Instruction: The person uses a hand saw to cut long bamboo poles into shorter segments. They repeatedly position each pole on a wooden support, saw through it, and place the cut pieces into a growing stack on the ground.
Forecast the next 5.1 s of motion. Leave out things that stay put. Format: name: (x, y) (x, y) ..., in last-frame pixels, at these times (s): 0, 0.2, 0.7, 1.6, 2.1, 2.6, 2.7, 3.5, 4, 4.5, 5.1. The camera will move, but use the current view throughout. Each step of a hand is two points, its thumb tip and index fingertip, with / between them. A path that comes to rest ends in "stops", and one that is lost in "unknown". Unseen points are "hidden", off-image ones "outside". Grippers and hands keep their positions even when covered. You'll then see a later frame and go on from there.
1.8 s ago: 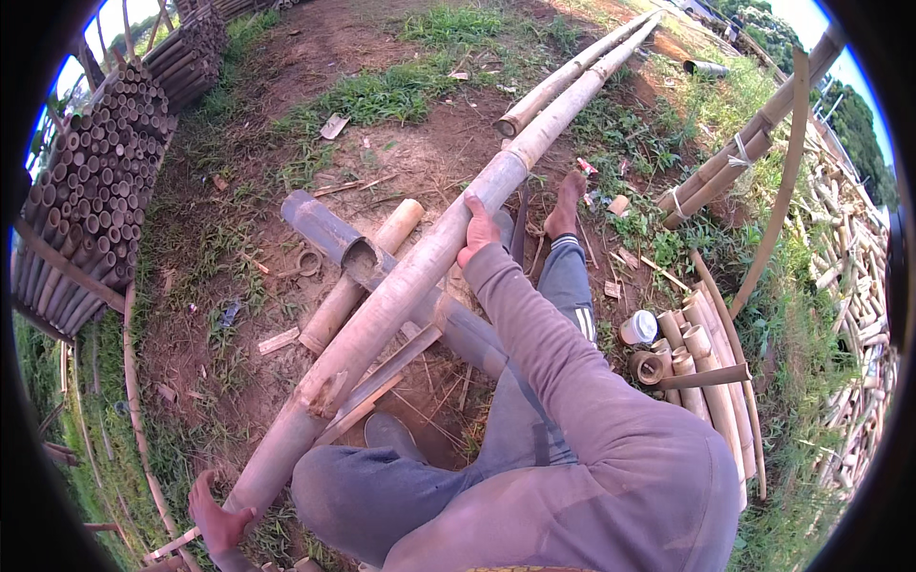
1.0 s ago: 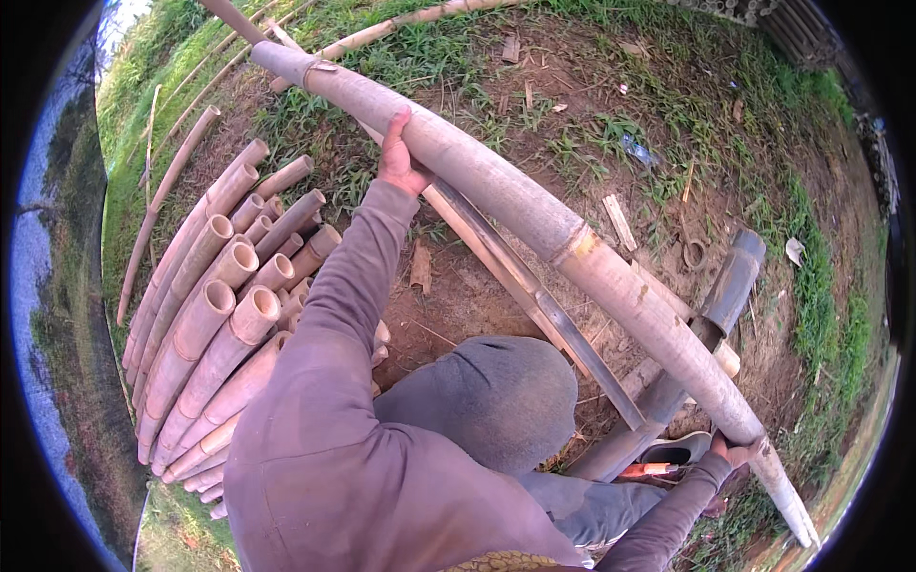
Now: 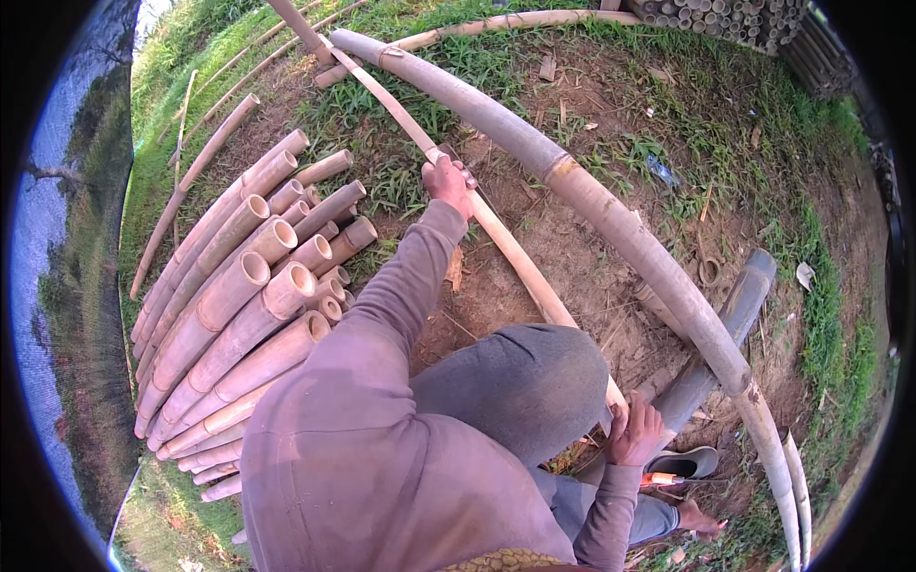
hand saw with orange handle: (664, 479) (664, 479) (664, 479) (664, 479) (664, 479) (664, 479) (664, 479) (670, 475) (684, 492) (669, 493) (668, 491)
long bamboo pole: (644, 255) (644, 255) (644, 255) (644, 255) (644, 255) (644, 255) (644, 255) (722, 367) (725, 362) (724, 356) (718, 352)
thin split bamboo strip: (479, 212) (529, 226) (516, 211) (556, 224) (555, 227) (578, 268) (606, 279) (707, 320) (706, 308) (700, 298) (696, 293)
left hand: (447, 154)/(448, 158) (507, 185)/(503, 190) (489, 176)/(489, 170) (567, 240)/(561, 225) (554, 223)/(548, 211) (543, 219)/(539, 209) (546, 218)/(538, 209) (663, 286)/(685, 282) (669, 278)/(689, 274) stops
right hand: (620, 409)/(641, 391) (660, 437)/(687, 416) (660, 443)/(676, 432) (709, 470)/(724, 457) (706, 455)/(722, 442) (709, 445)/(727, 432) (720, 433)/(738, 421) (674, 467)/(671, 483) (645, 507)/(649, 507) (631, 538)/(637, 537) (634, 538)/(636, 536)

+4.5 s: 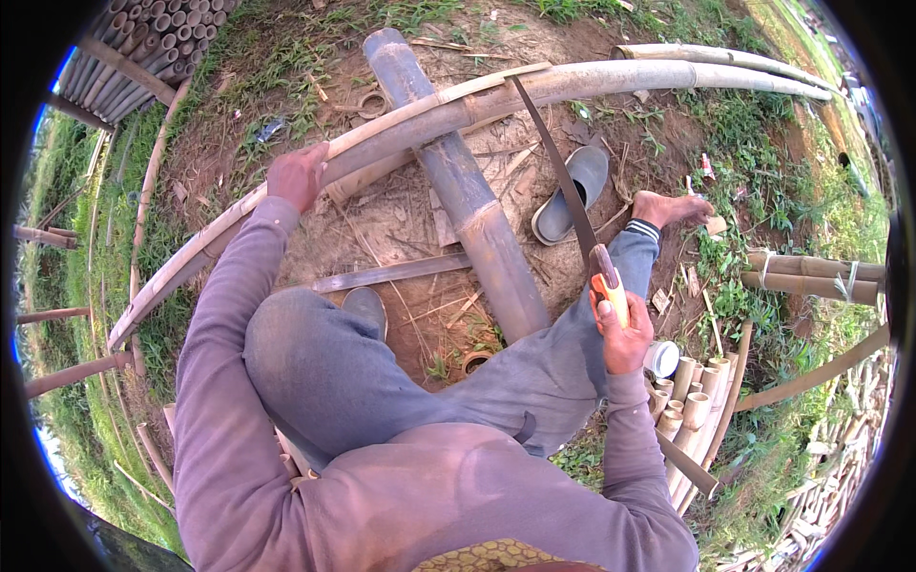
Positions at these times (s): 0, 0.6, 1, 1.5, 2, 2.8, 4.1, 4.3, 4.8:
hand saw with orange handle: (584, 229) (580, 230) (583, 232) (643, 276) (631, 244) (572, 225) (486, 141) (475, 135) (471, 136)
long bamboo pole: (444, 117) (437, 123) (436, 124) (439, 121) (432, 119) (415, 132) (412, 85) stops
thin split bamboo strip: (336, 146) (335, 148) (334, 148) (336, 152) (339, 269) stops
left hand: (321, 166)/(326, 146) (322, 168)/(325, 146) (323, 166)/(325, 147) (320, 187)/(321, 159) (346, 206)/(341, 159) (311, 204)/(306, 155) (428, 71)/(410, 68) stops
right hand: (602, 304)/(614, 292) (604, 300)/(609, 293) (603, 301)/(606, 294) (660, 346)/(661, 341) (638, 326)/(653, 305) (593, 310)/(610, 290) (484, 199)/(515, 175) (473, 190)/(506, 161) (465, 190)/(497, 160)

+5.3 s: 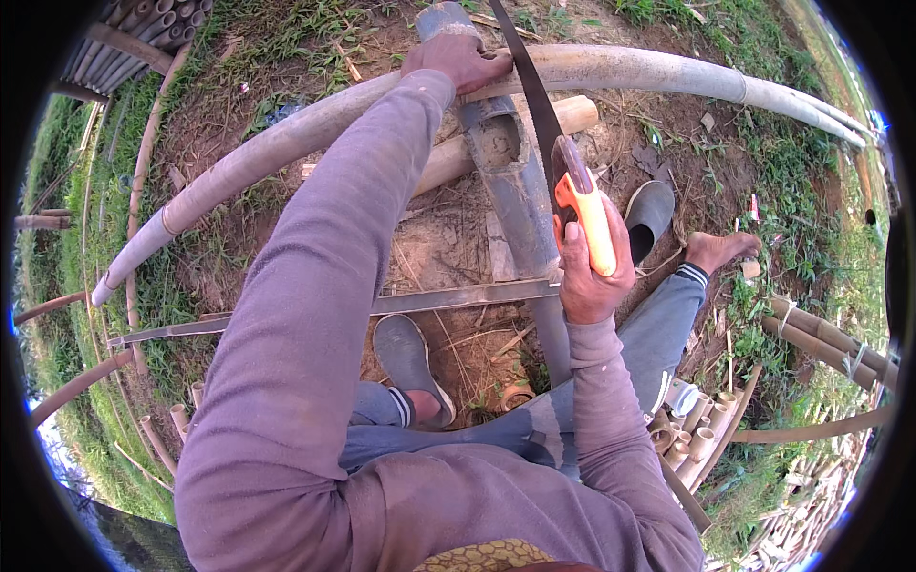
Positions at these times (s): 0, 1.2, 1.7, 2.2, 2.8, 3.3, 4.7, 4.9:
hand saw with orange handle: (555, 146) (548, 109) (544, 103) (561, 217) (564, 207) (570, 228) (541, 63) (564, 166)
long bamboo pole: (472, 74) (473, 73) (451, 83) (447, 81) (452, 81) (451, 79) (465, 71) (459, 71)
left hand: (510, 63)/(475, 53) (480, 83)/(454, 32) (361, 143)/(343, 103) (352, 140)/(342, 102) (360, 139)/(349, 100) (357, 138)/(346, 100) (385, 123)/(371, 83) (378, 122)/(364, 86)
right hand: (572, 231)/(598, 199) (568, 171)/(589, 149) (571, 171)/(590, 142) (583, 296)/(602, 257) (588, 279)/(603, 242) (598, 323)/(614, 278) (556, 99)/(572, 96) (579, 254)/(592, 240)

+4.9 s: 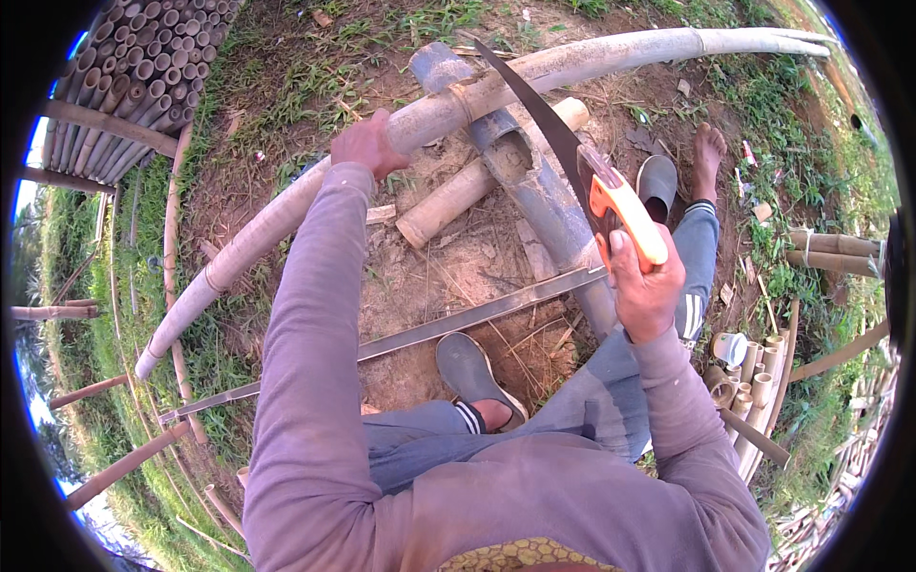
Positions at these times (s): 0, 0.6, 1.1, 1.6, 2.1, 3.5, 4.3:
hand saw with orange handle: (578, 160) (581, 170) (557, 127) (526, 80) (520, 72) (582, 190) (544, 96)
left hand: (405, 161)/(384, 131) (403, 160)/(383, 130) (406, 156)/(386, 124) (408, 155)/(388, 126) (411, 156)/(392, 126) (403, 155)/(384, 122) (408, 147)/(388, 108)
right hand: (609, 229)/(616, 216) (614, 234)/(620, 223) (589, 185)/(594, 179) (560, 118)/(567, 117) (545, 91)/(553, 89) (614, 252)/(619, 243) (577, 113)/(582, 118)

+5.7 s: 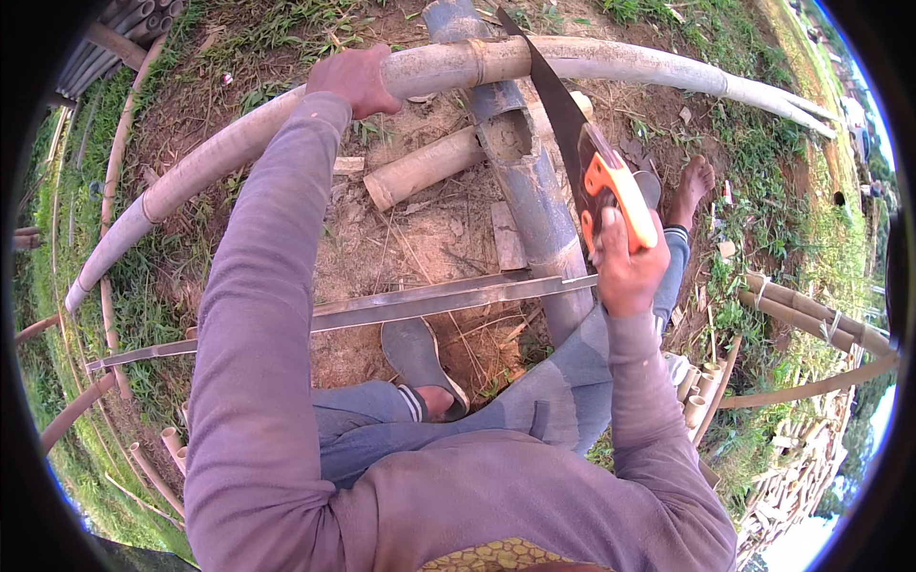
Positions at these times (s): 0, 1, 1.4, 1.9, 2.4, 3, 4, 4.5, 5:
hand saw with orange handle: (577, 143) (556, 46) (558, 114) (575, 190) (585, 203) (567, 69) (551, 99) (578, 197) (567, 184)
long bamboo pole: (477, 61) (493, 61) (488, 66) (483, 63) (481, 55) (473, 58) (466, 74) (460, 87) (459, 91)
left hand: (395, 102)/(382, 64) (402, 101)/(388, 65) (402, 105)/(392, 63) (394, 104)/(383, 64) (393, 97)/(390, 50) (402, 100)/(398, 48) (395, 107)/(390, 60) (432, 122)/(423, 77) (430, 118)/(423, 76)
right hand: (605, 209)/(610, 204) (559, 77)/(569, 87) (578, 164)/(583, 167) (593, 246)/(597, 245) (591, 256)/(598, 252) (553, 121)/(561, 120) (538, 165)/(553, 155) (587, 272)/(590, 262) (562, 241)/(566, 235)

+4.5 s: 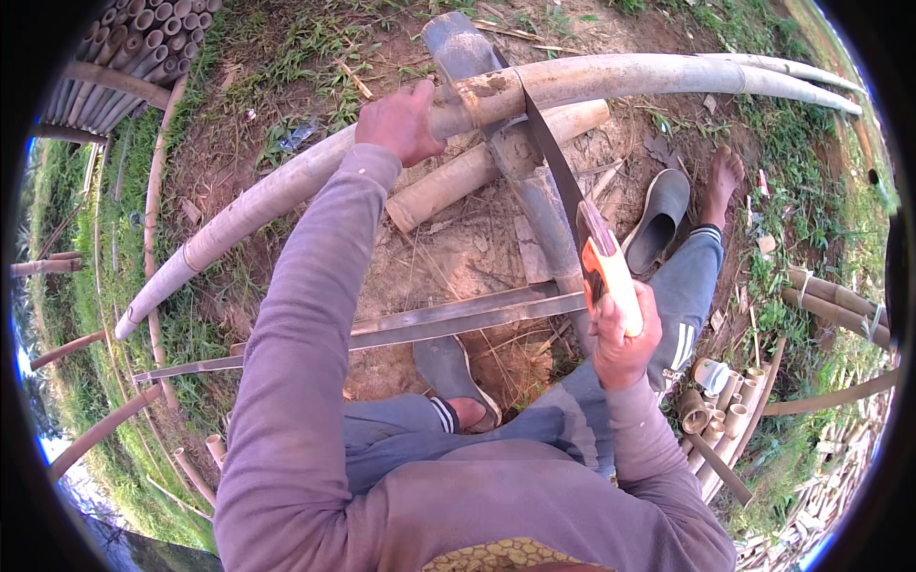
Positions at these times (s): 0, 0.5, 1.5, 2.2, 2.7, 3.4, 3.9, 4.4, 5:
hand saw with orange handle: (578, 207) (566, 194) (567, 264) (478, 452) (478, 452) (478, 452) (478, 452) (516, 368) (548, 321)
long bamboo pole: (467, 103) (465, 107) (701, 95) stops
thick bamboo segment: hidden hidden (286, 257) (294, 332) (248, 382) outside (304, 556) (278, 516) hidden
left hand: (439, 143)/(424, 99) (437, 139)/(424, 99) (440, 236)/(426, 155) (228, 325)/(246, 296) (240, 509)/(243, 451) outside (280, 552)/(287, 551) (269, 520)/(277, 527) (223, 356)/(215, 344)
right hand: (598, 283)/(604, 272) (573, 252)/(579, 245) (543, 333)/(580, 298) (825, 303)/(806, 266) unknown

